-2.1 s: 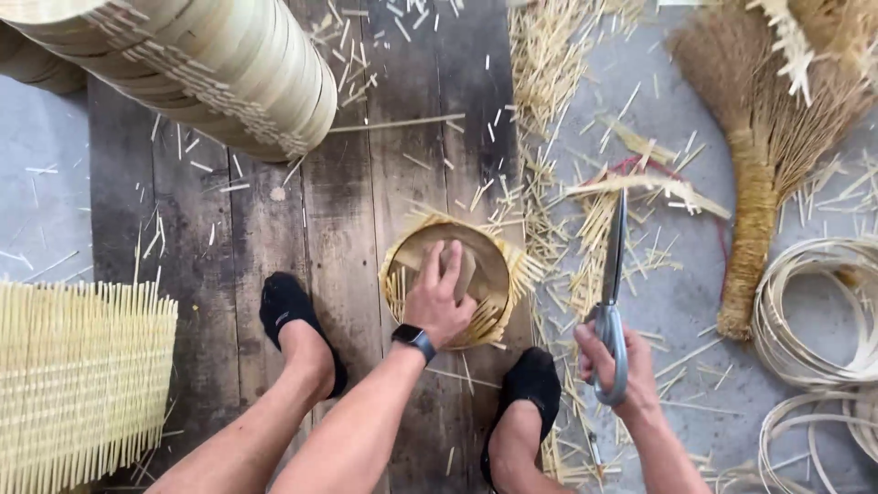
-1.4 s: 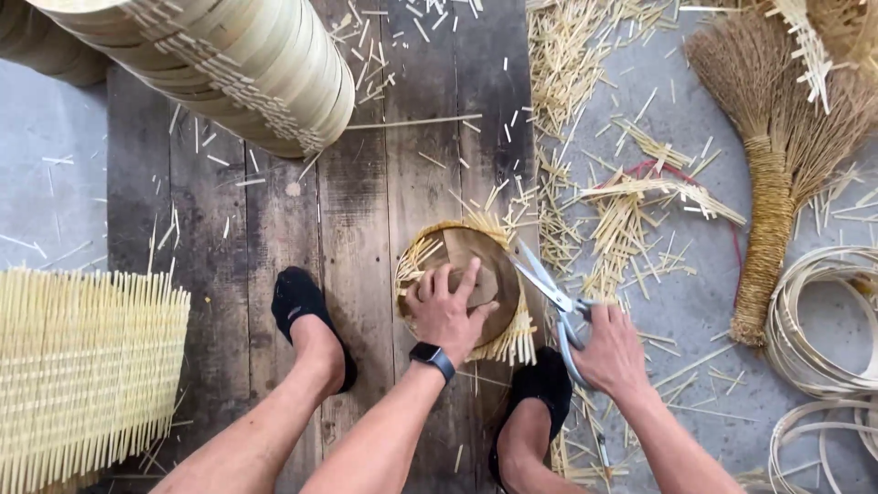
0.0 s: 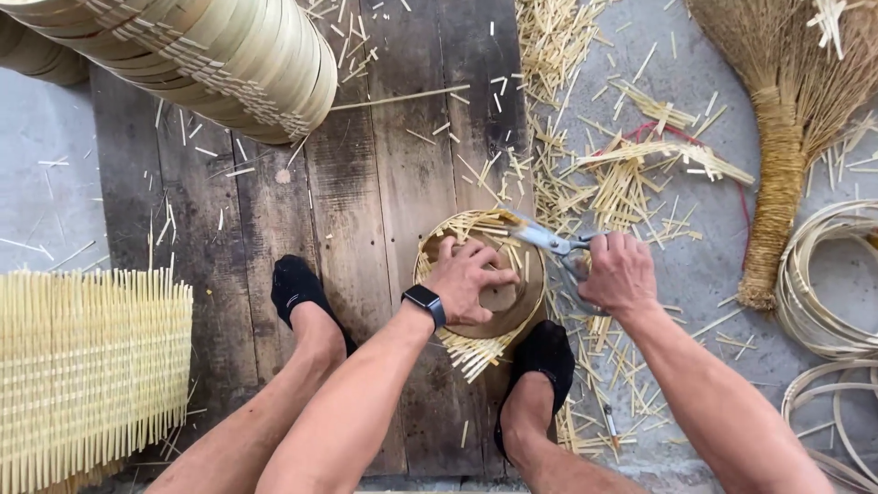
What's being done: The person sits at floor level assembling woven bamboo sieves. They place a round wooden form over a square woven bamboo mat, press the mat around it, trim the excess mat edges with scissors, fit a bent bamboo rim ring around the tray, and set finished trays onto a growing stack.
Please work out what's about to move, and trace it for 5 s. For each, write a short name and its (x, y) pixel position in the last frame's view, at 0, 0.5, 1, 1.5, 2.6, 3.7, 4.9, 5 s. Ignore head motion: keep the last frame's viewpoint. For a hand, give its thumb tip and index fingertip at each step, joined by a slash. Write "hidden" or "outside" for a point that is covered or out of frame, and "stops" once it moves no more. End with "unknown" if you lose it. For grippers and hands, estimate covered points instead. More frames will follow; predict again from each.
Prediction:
round wooden form with handle: (486, 285) (477, 278) (472, 274) (470, 282) (478, 282) (467, 275) (476, 279) (474, 280)
round woven bamboo tray: (483, 288) (477, 280) (472, 277) (469, 284) (478, 282) (467, 276) (475, 280) (474, 282)
left hand: (484, 319)/(511, 282) (499, 310)/(482, 240) (497, 275)/(430, 192) (499, 293)/(438, 227) (454, 300)/(491, 249) (499, 302)/(484, 244) (488, 294)/(475, 231) (486, 295)/(477, 232)

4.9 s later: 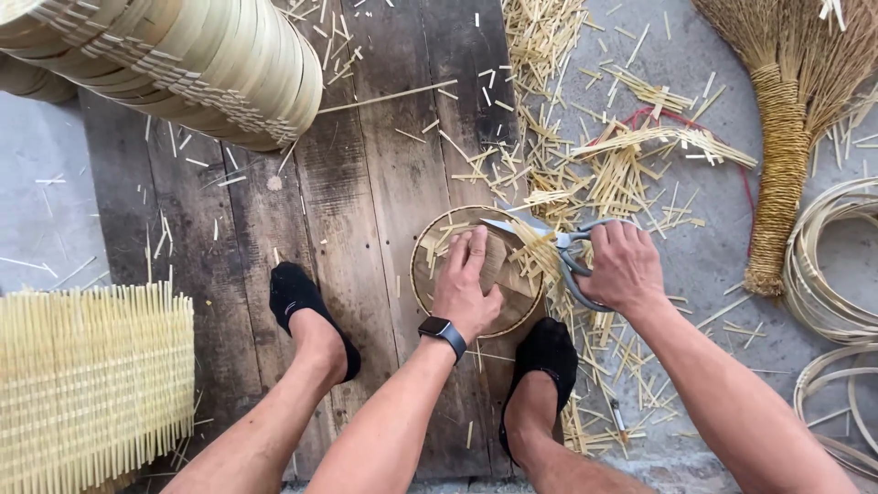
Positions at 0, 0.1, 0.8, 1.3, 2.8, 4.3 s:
large metal scissors: (562, 242) (566, 241) (640, 319) (641, 235) (626, 233) (626, 233)
round wooden form with handle: (479, 272) (477, 273) (469, 264) (476, 269) (482, 262) (615, 267)
round woven bamboo tray: (479, 273) (477, 274) (469, 265) (476, 269) (482, 266) (444, 259)
left hand: (492, 286)/(475, 223) (491, 287)/(478, 224) (494, 276)/(425, 238) (459, 207)/(445, 200) (444, 305)/(452, 301) (497, 273)/(467, 234)
right hand: (579, 262)/(606, 242) (594, 257)/(608, 243) (646, 341)/(660, 338) (628, 269)/(674, 252) (530, 306)/(521, 300) (648, 288)/(629, 260)

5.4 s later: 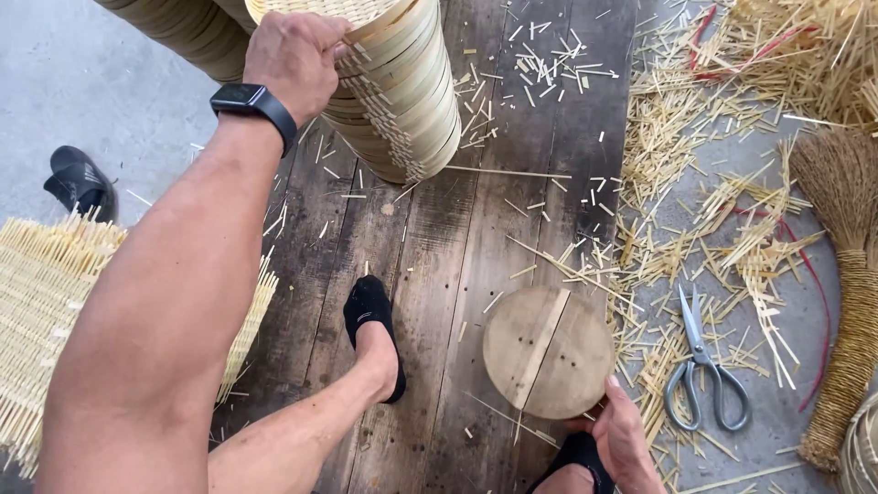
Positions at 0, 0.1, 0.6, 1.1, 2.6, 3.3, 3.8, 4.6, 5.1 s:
round wooden form with handle: (547, 351) (546, 353) (548, 355) (552, 329) hidden hidden hidden hidden hidden
square woven bamboo mat: (75, 313) (75, 313) (75, 313) (126, 344) (554, 316) (575, 315) stops
thin bamboo rim ring: hidden hidden hidden hidden hidden outside outside outside (652, 316)
left hand: (324, 34)/(354, 27) (330, 36)/(351, 34) (325, 61)/(320, 14) (253, 331)/(153, 298) (485, 311)/(477, 300) (495, 308)/(455, 266) (460, 295)/(415, 262) (475, 282)/(453, 253) (551, 253)/(570, 266)
right hand: (615, 382)/(586, 384) (611, 377)/(584, 391) (596, 382)/(580, 375) (577, 383)/(558, 380) (604, 351)/(609, 348) outside (820, 461)/(861, 458) outside (786, 336)/(777, 314)

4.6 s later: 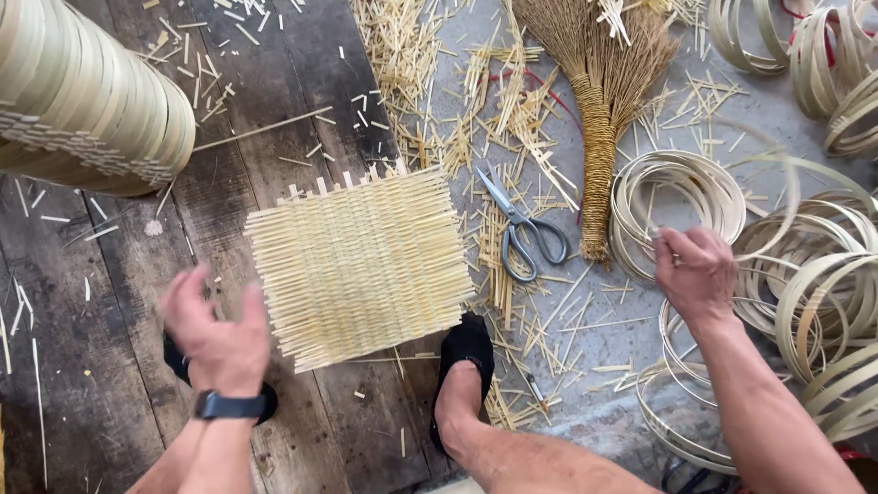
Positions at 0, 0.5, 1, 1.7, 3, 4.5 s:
square woven bamboo mat: (361, 266) (361, 266) (361, 266) (361, 266) (368, 266) (388, 237)
thin bamboo rim ring: (727, 192) (435, 242) (388, 247) (385, 256) (395, 276) (411, 268)
left hand: (262, 286)/(215, 268) (298, 231)/(332, 232) (275, 247)/(290, 260) (319, 276)/(311, 275) (338, 251)/(332, 243) (387, 204)/(389, 197)
right hand: (651, 243)/(655, 239) (512, 235)/(506, 209) (457, 210)/(448, 225) (434, 234)/(445, 219) (415, 270)/(427, 224) (389, 293)/(377, 259)

